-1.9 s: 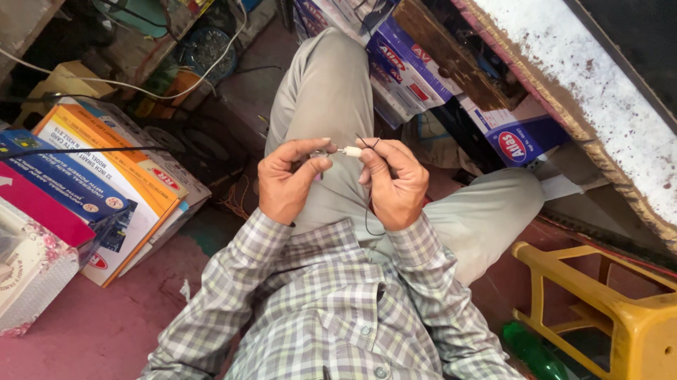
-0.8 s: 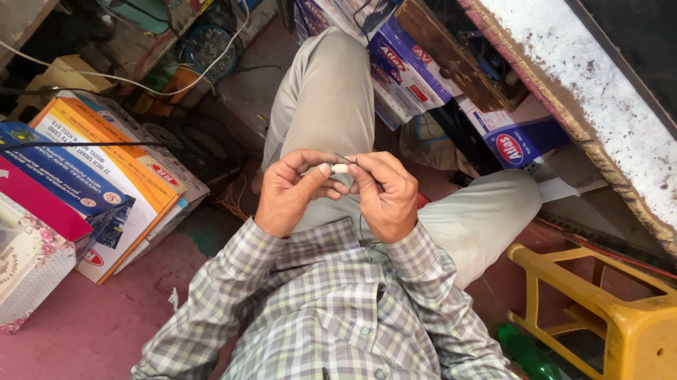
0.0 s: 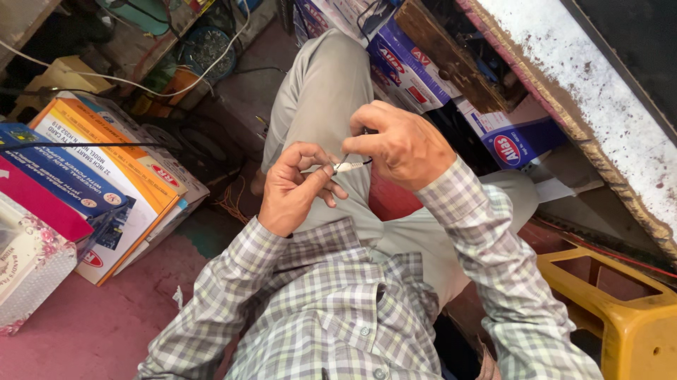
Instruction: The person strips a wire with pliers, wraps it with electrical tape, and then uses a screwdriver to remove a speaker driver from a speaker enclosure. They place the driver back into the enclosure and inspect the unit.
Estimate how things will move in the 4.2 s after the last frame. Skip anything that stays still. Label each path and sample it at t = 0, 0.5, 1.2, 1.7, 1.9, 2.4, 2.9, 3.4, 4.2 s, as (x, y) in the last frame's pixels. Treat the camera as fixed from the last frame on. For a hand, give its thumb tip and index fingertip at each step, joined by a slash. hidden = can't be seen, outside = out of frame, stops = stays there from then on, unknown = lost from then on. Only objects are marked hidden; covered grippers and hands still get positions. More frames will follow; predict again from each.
black cable with white plug: (348, 167) (349, 167) (349, 165) (333, 153) (324, 148) (312, 142) (302, 134) (300, 133) (295, 130)
left hand: (327, 169)/(326, 158) (325, 173)/(332, 167) (325, 168)/(332, 166) (308, 152)/(313, 145) (301, 148)/(306, 142) (292, 144)/(294, 138) (287, 143)/(287, 136) stops
right hand: (372, 151)/(353, 147) (362, 144)/(348, 146) (380, 147)/(375, 133) (356, 193)/(356, 183) (343, 191)/(345, 181) (338, 190)/(341, 186) (343, 182)/(348, 180) stops

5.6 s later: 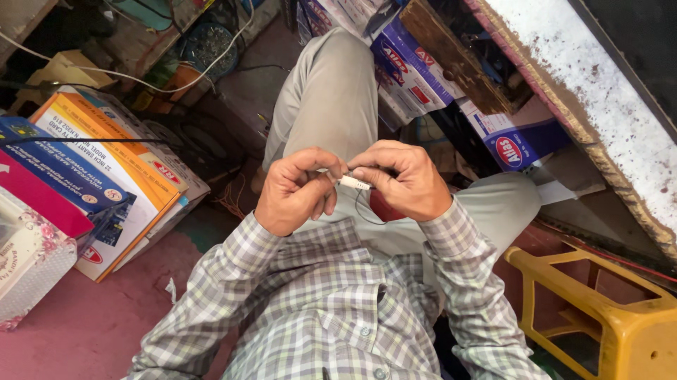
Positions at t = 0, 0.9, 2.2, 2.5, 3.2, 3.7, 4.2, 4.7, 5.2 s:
black cable with white plug: (354, 183) (358, 187) (358, 185) (358, 185) (356, 186) (352, 180) (316, 146) (313, 143) (313, 141)
left hand: (331, 177)/(337, 172) (335, 179)/(343, 181) (334, 179)/(340, 173) (335, 177)/(342, 178) (331, 181)/(338, 180) (325, 174)/(328, 171) (302, 151)/(301, 142) stops
right hand: (360, 174)/(353, 168) (395, 171)/(355, 165) (391, 164)/(354, 161) (390, 164)/(353, 161) (372, 163)/(349, 157) (400, 161)/(395, 137) (378, 207)/(370, 193) (359, 190)/(364, 181) (358, 186)/(364, 180)

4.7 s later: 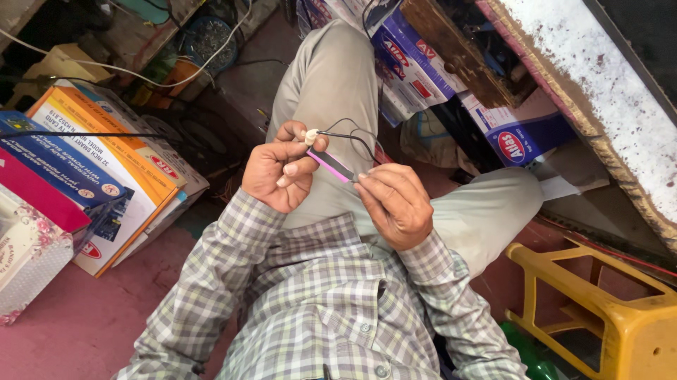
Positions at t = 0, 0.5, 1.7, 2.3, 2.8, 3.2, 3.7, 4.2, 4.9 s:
black cable with white plug: (311, 136) (311, 134) (398, 166) (427, 151) (435, 125) (446, 95) (459, 105) (457, 134) (413, 133)
purple and black battery: (330, 165) (330, 164) (380, 177) (412, 159) (401, 129) (391, 102) (378, 65) (249, 78) hidden
left hand: (300, 143)/(300, 135) (300, 141)/(300, 135) (369, 153)/(373, 146) (404, 134)/(414, 132) (421, 110)/(426, 103) (416, 86)/(419, 68) (370, 27)/(386, 22) (221, 42)/(227, 38) outside
right hand: (358, 184)/(363, 175) (357, 180)/(363, 173) (444, 168)/(428, 148) (487, 140)/(442, 136) (445, 137)/(441, 108) (450, 99)/(442, 88) (470, 110)/(467, 96) (461, 140)/(455, 131) (416, 132)/(418, 121)

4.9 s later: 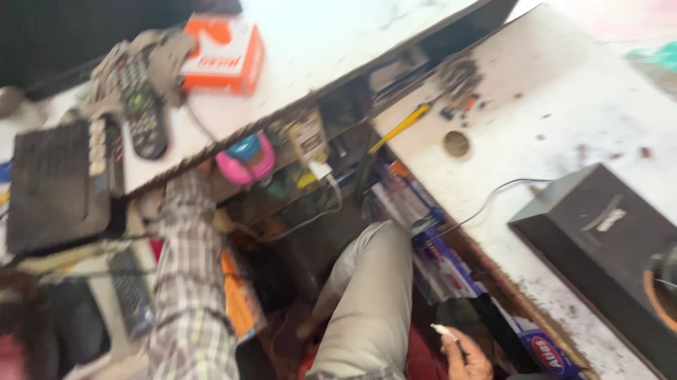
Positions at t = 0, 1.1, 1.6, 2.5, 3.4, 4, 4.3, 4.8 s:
black cable with white plug: (442, 330) (497, 325) (473, 320) (403, 273) (455, 319) hidden hidden hidden
left hand: (209, 148)/(209, 149) (420, 309)/(426, 293) (465, 314)/(474, 307) (397, 266)/(399, 269) (437, 319)/(444, 287) outside outside (544, 352)/outside
right hand: (444, 331)/(446, 321) (508, 340)/(490, 323) (512, 344)/(475, 321) (549, 346)/(551, 335) (553, 312)/(565, 299) outside/(516, 334) outside outside

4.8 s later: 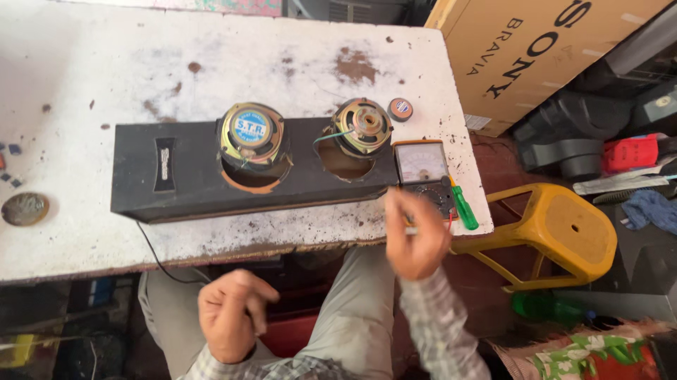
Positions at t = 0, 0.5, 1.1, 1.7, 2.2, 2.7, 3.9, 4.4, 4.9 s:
green-handled screwdriver: (460, 198) (460, 198) (460, 198) (458, 198) (556, 238) (400, 333) (439, 143) (430, 146) (438, 147)
speaker driver without magnet: (362, 127) (362, 127) (352, 140) (354, 157) stops
left hand: (240, 272)/(272, 285) (311, 248)/(309, 224) (365, 164)/(349, 105) (366, 197)/(346, 119) (362, 195)/(348, 121) stops
right hand: (393, 201)/(396, 193) (380, 110)/(379, 95) (372, 141)/(381, 128) (463, 205)/(476, 201) (590, 239)/(579, 233) (401, 371)/(398, 362) (387, 145)/(401, 138) (379, 142)/(395, 138) (384, 147)/(397, 139)

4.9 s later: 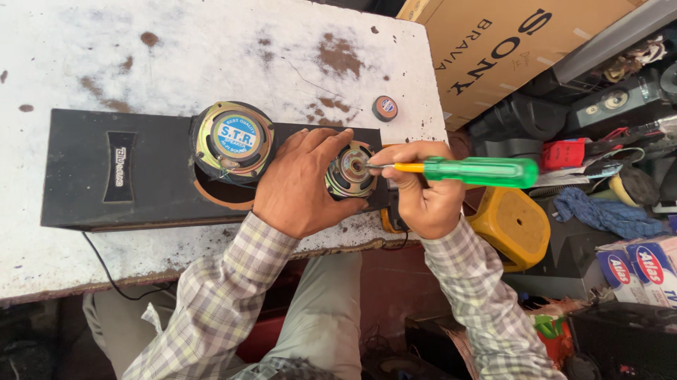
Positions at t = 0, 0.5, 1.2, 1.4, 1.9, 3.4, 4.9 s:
green-handled screwdriver: (450, 170) (435, 157) (525, 150) (469, 196) (439, 196) (442, 191) (443, 157)
round speaker magnet: (385, 108) (385, 108) (385, 108) (385, 108) (385, 108) (385, 108) (374, 161)
right hand: (390, 164)/(405, 157) (377, 162)/(388, 155) (442, 128)/(469, 123) (405, 176)/(425, 172) (376, 176)/(395, 174) (429, 151)/(438, 146) (373, 186)/(372, 140)

